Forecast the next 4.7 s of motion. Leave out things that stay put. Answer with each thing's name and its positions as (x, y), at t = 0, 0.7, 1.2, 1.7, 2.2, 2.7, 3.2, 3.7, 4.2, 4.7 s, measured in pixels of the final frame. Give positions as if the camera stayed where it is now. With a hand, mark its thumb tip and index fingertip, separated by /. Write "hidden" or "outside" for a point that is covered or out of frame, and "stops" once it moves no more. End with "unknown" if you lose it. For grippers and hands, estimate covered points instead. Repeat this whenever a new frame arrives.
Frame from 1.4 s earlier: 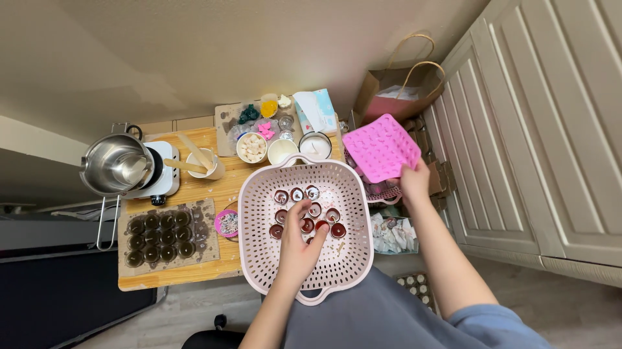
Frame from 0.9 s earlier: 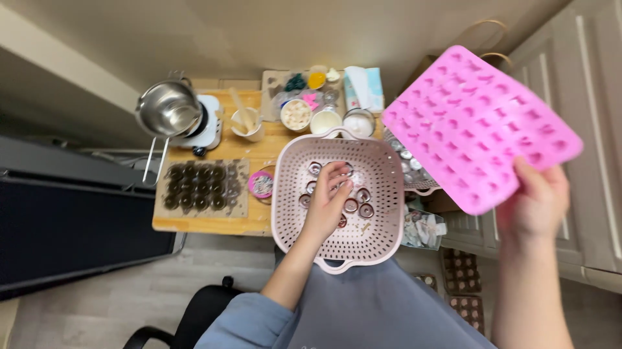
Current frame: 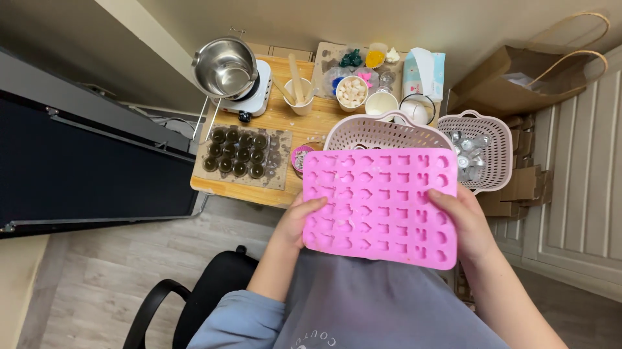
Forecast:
pink silicone mold: (379, 206) (330, 205) (324, 211) (300, 197) (332, 176) (368, 158) (389, 151) (389, 161) stops
large pale pink basket of red tealight candles: (387, 141) (387, 141) (387, 191) (398, 208) (446, 235) (469, 278) (471, 288) (472, 293) (453, 306) (410, 312)
left hand: (323, 200)/(332, 178) (322, 209)/(321, 185) (313, 211)/(313, 188) (296, 198)/(298, 177) (330, 174)/(330, 153) (368, 155)/(365, 139) (362, 144)/(356, 124) (375, 189)/(363, 162) (395, 280)/(393, 253) (361, 290)/(358, 273)
right hand: (433, 192)/(420, 180) (437, 201)/(443, 177) (430, 217)/(430, 212) (442, 240)/(439, 233) (474, 286)/(472, 282) (492, 334)/(491, 326) (490, 343)/(489, 335) (493, 348)/(492, 341) outside/(481, 340) (443, 341)/(440, 337)

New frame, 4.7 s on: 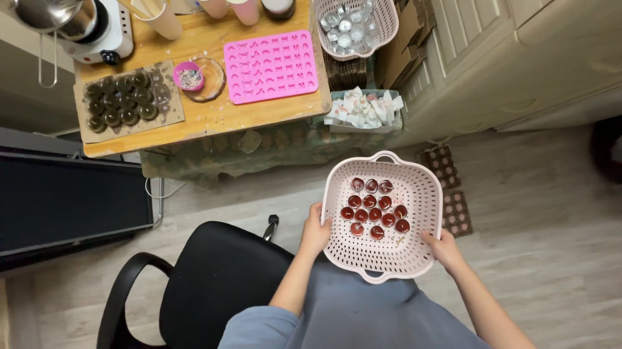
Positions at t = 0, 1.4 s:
large pale pink basket of red tealight candles: (382, 217) (356, 211)
right hand: (422, 230)/(420, 229) (384, 219)/(384, 217)

